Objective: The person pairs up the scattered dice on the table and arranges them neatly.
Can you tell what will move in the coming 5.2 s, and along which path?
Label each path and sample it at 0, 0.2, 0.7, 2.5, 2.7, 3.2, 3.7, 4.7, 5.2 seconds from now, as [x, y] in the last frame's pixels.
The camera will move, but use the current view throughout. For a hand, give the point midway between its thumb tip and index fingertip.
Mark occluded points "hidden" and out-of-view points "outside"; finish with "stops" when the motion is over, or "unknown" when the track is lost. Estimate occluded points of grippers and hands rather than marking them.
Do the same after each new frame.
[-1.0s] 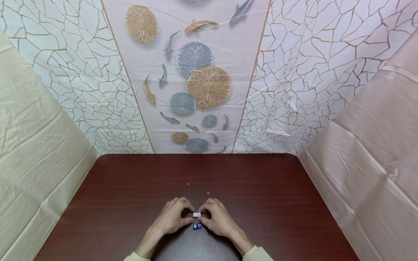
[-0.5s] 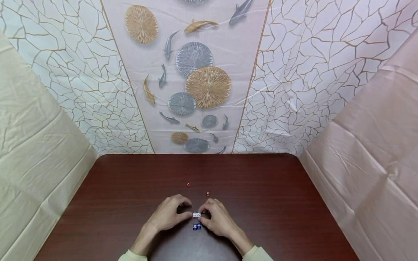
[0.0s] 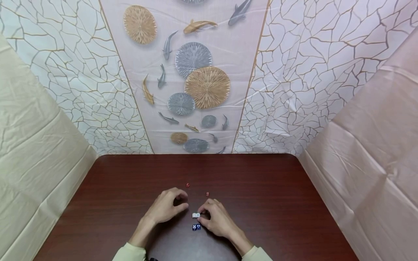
small red die: [187, 185] [187, 185] [187, 185] [187, 185] [187, 185] [187, 186] [187, 187] [192, 201] [193, 205]
left hand: [192, 200] [191, 196] [189, 191] [192, 184] [192, 184] [192, 184] [192, 187] [196, 201] [197, 203]

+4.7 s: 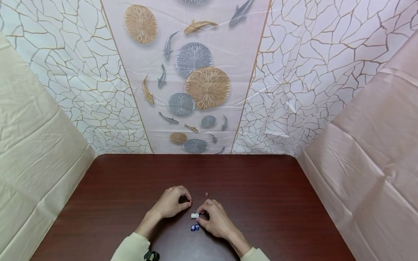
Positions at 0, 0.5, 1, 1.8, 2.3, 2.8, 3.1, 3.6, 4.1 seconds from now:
right hand: [201, 215] [201, 216] [201, 216] [201, 216] [201, 215] [201, 215] [201, 214] [205, 209] [209, 203]

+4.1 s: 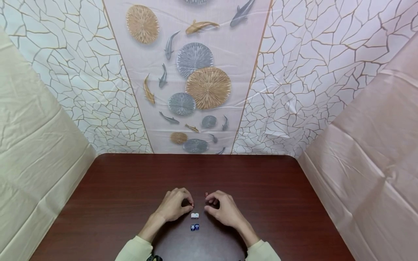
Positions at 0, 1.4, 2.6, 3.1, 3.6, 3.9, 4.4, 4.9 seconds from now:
small red die: [206, 194] [206, 194] [207, 194] [207, 194] [206, 197] [204, 199] [199, 204] [196, 204]
right hand: [209, 203] [212, 193] [211, 194] [211, 195] [210, 197] [208, 199] [203, 203] [201, 203]

